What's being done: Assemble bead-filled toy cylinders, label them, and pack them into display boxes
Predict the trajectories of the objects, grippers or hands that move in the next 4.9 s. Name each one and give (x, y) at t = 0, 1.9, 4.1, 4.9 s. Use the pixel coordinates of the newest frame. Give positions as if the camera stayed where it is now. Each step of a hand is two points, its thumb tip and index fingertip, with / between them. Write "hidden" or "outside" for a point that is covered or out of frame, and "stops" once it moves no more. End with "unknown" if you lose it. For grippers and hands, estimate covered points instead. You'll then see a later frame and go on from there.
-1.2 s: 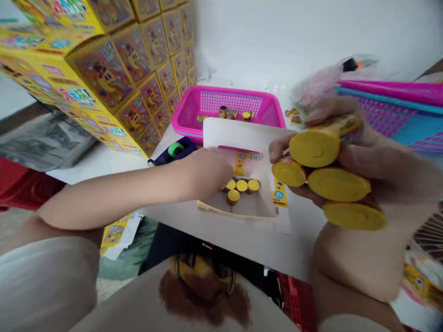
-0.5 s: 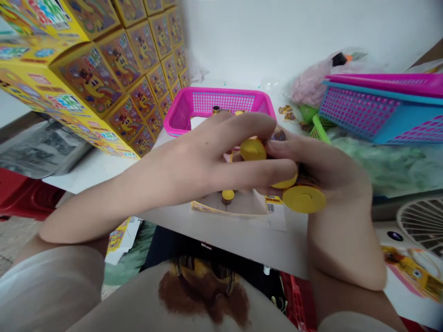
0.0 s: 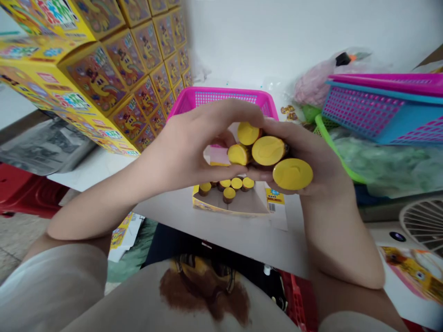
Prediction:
bunch of yellow-capped toy cylinders: (267, 155) (281, 161) (259, 190) (235, 199)
left hand: (249, 172)/(269, 136) (251, 156)/(280, 135) unknown
right hand: (249, 118)/(238, 135) (287, 95)/(258, 145) (265, 198)/(258, 195) (286, 66)/(275, 93)

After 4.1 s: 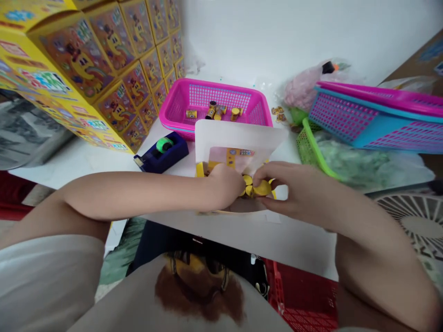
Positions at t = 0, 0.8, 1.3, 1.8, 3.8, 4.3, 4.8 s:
yellow display box with white lid: (235, 180) (230, 191) (227, 189) (220, 186) (230, 165) stops
bunch of yellow-capped toy cylinders: (256, 187) (231, 196) (231, 196) (231, 196) hidden hidden hidden
bunch of yellow-capped toy cylinders: (223, 113) (223, 113) (223, 113) (204, 123) (317, 113) (349, 128) hidden
right hand: (261, 195)/(255, 192) (288, 67)/(275, 94) (213, 106)/(220, 103) (199, 136)/(200, 117) (258, 153)/(318, 85) unknown

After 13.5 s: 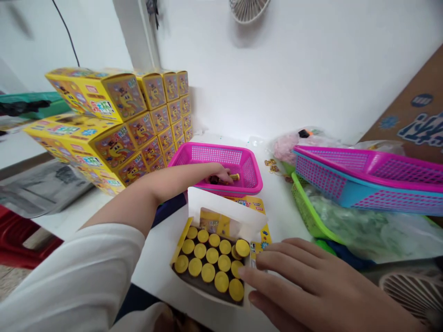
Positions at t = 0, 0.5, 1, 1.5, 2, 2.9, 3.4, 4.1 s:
bunch of yellow-capped toy cylinders: (220, 178) (202, 178) (153, 177) (189, 220) (192, 243) (200, 216) (186, 229) (176, 229)
right hand: (260, 282)/(245, 281) (252, 310)/(244, 311) (216, 267)/(198, 244) (208, 247)/(200, 223) (206, 259)/(198, 240) (225, 244)/(225, 237) (223, 245)/(218, 234) (225, 245)/(219, 234)

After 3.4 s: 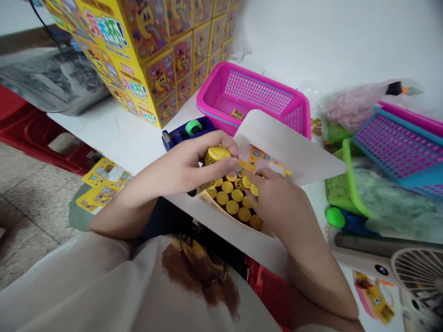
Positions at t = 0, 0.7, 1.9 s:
bunch of yellow-capped toy cylinders: (217, 164) (202, 157) (231, 160)
left hand: (243, 163)/(236, 160) (225, 151)/(223, 154) (239, 191)/(245, 147)
right hand: (254, 187)/(247, 177) (261, 187)/(254, 177) (229, 185)/(233, 149)

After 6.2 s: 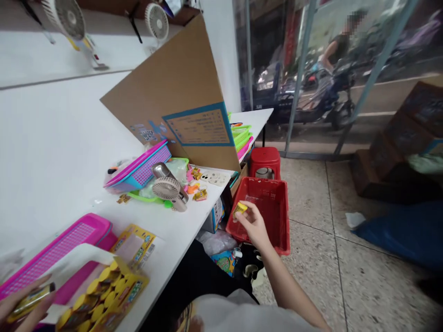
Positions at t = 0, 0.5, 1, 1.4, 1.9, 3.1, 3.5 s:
yellow-capped toy cylinder: hidden (8, 326) (68, 327) hidden hidden hidden hidden
yellow-capped toy cylinder: (240, 210) (233, 215) (182, 255) (111, 298) (103, 305) (90, 311) (90, 311)
right hand: (236, 214)/(239, 205) (229, 217)/(231, 210) (179, 267)/(174, 255) (111, 301)/(98, 299) (102, 308)/(93, 313) (121, 324)/(116, 300) (121, 286)/(132, 276)

